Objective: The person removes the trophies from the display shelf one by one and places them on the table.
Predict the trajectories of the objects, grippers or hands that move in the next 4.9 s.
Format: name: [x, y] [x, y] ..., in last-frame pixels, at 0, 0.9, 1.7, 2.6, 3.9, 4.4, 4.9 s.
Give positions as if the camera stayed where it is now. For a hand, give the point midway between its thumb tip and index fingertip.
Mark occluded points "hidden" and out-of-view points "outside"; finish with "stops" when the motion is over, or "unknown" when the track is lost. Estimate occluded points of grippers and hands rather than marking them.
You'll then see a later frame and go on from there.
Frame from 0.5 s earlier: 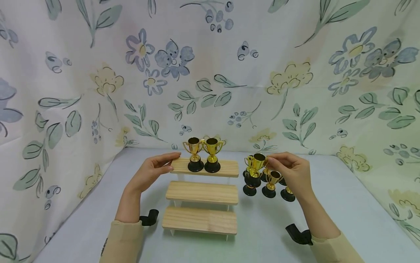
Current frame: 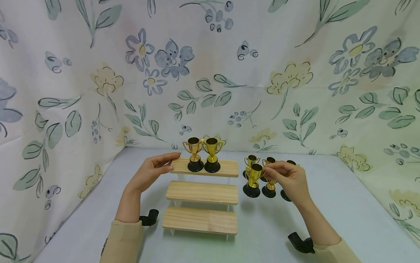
small gold trophy: [254, 180] [254, 192] [254, 197] stops
right hand: [267, 170] [265, 183] [264, 188] [265, 194] [258, 171] [243, 150] [226, 144]

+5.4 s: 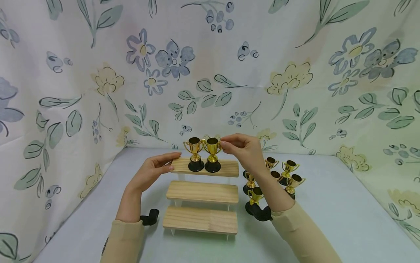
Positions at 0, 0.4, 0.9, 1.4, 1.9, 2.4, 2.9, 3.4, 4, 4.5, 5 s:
small gold trophy: [213, 155] [213, 155] [213, 155] [219, 155] [232, 155] [249, 156] [268, 160] [276, 167] [279, 181] [276, 188] [276, 194]
right hand: [220, 142] [220, 143] [221, 143] [229, 143] [244, 143] [264, 144] [282, 149] [291, 157] [291, 171] [288, 179] [287, 185]

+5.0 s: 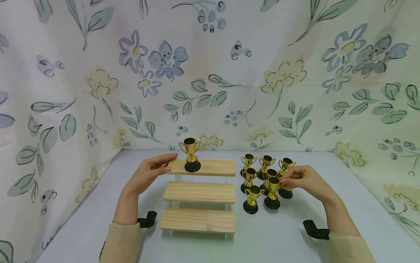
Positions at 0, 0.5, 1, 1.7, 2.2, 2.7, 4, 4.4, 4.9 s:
right hand: [283, 183] [282, 186] [285, 190] [288, 193] [286, 187] [275, 174] [218, 146] [204, 140] [198, 141]

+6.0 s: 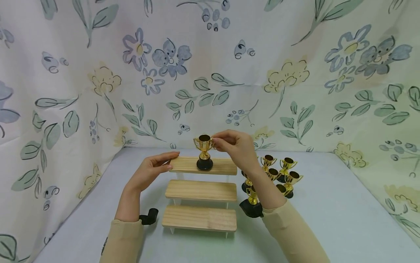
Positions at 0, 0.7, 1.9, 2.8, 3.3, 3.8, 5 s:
small rose-gold trophy: [205, 152] [231, 154] [282, 165] [306, 177] [301, 187] [299, 194] [296, 199]
right hand: [212, 139] [243, 143] [298, 155] [323, 168] [318, 178] [314, 186] [312, 192]

